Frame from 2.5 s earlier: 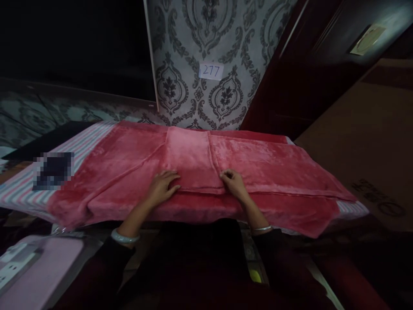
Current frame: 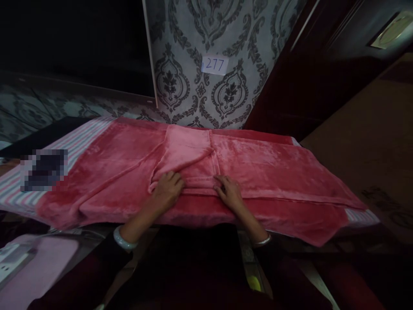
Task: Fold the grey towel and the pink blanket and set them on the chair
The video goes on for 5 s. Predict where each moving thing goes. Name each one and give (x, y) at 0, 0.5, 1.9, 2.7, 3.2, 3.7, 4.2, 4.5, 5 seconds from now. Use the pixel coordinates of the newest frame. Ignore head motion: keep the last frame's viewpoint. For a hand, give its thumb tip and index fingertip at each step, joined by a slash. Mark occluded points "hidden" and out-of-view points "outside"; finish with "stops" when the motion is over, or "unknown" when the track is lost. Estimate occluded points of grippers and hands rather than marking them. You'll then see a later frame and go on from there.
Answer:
left hand: (182, 184)/(183, 185) (187, 183)/(191, 185) (201, 177)/(199, 180) (210, 186)/(210, 180) (173, 183)/(174, 178) (166, 176)/(166, 178) (166, 186)/(168, 187) (190, 192)/(197, 178) (202, 202)/(209, 187)
right hand: (216, 186)/(213, 178) (222, 183)/(215, 178) (203, 195)/(200, 183) (215, 182)/(216, 185) (218, 178)/(210, 167) (221, 172)/(213, 169) (222, 187)/(214, 184) (218, 185)/(214, 186) (203, 174)/(202, 164)

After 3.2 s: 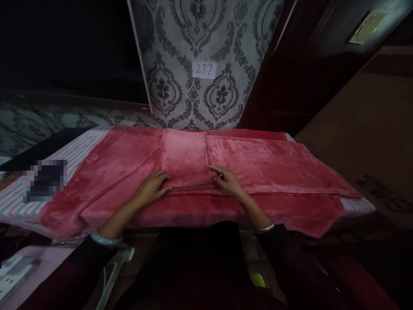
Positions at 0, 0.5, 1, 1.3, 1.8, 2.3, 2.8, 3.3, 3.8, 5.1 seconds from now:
left hand: (171, 185)/(171, 181) (163, 179)/(163, 180) (164, 188)/(166, 189) (187, 193)/(194, 179) (200, 202)/(206, 187) (185, 183)/(183, 169) (184, 184)/(186, 172) (182, 154)/(178, 145) (182, 145)/(178, 138) (203, 134)/(203, 135)
right hand: (214, 177)/(206, 167) (217, 171)/(209, 169) (219, 186)/(210, 183) (215, 184)/(211, 185) (200, 174)/(198, 164) (203, 181)/(204, 170) (190, 165)/(194, 153) (192, 168)/(199, 157) (191, 168)/(199, 156) (210, 182)/(206, 173)

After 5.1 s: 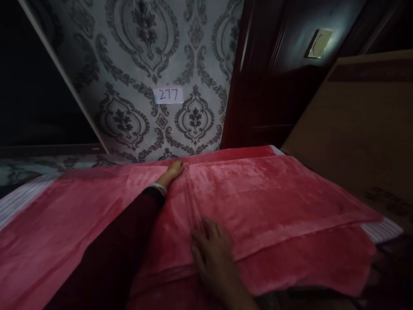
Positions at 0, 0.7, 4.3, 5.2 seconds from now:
pink fleece blanket: (226, 207) (228, 207) (218, 208) (213, 203)
left hand: (184, 166)/(184, 165) (193, 173)/(188, 166) unknown
right hand: (196, 246)/(189, 231) (175, 270)/(174, 233) (269, 220)/(258, 205) (240, 166)/(238, 160)

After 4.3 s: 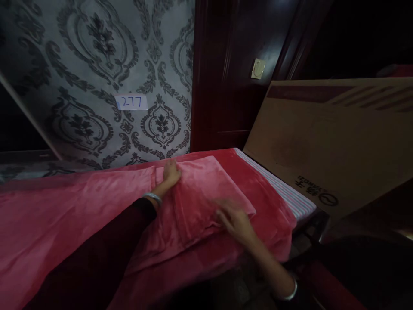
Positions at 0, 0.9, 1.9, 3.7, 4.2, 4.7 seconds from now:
pink fleece blanket: (176, 207) (173, 204) (173, 204) (157, 214) (151, 227) (159, 220)
right hand: (215, 211)/(208, 200) (206, 168)/(206, 164) (217, 196)/(216, 185) unknown

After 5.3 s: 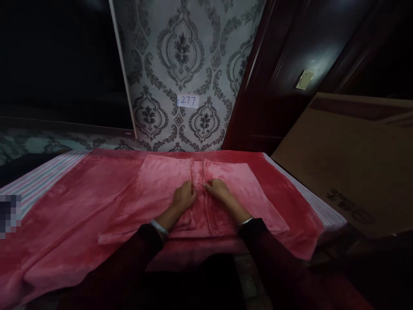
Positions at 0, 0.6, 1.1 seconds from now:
left hand: (193, 189)/(193, 188) (196, 191)/(194, 179) (195, 191)/(195, 179)
right hand: (205, 184)/(208, 183) (199, 174)/(201, 167) (190, 164)/(188, 158)

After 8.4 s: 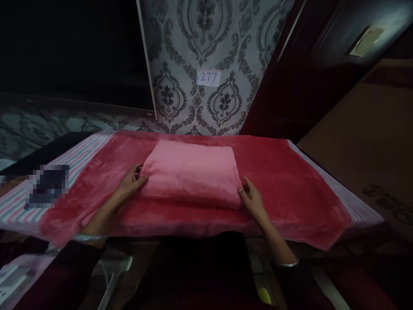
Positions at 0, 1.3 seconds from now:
left hand: (149, 174)/(146, 164) (181, 160)/(180, 154)
right hand: (238, 187)/(241, 175) (208, 154)/(208, 148)

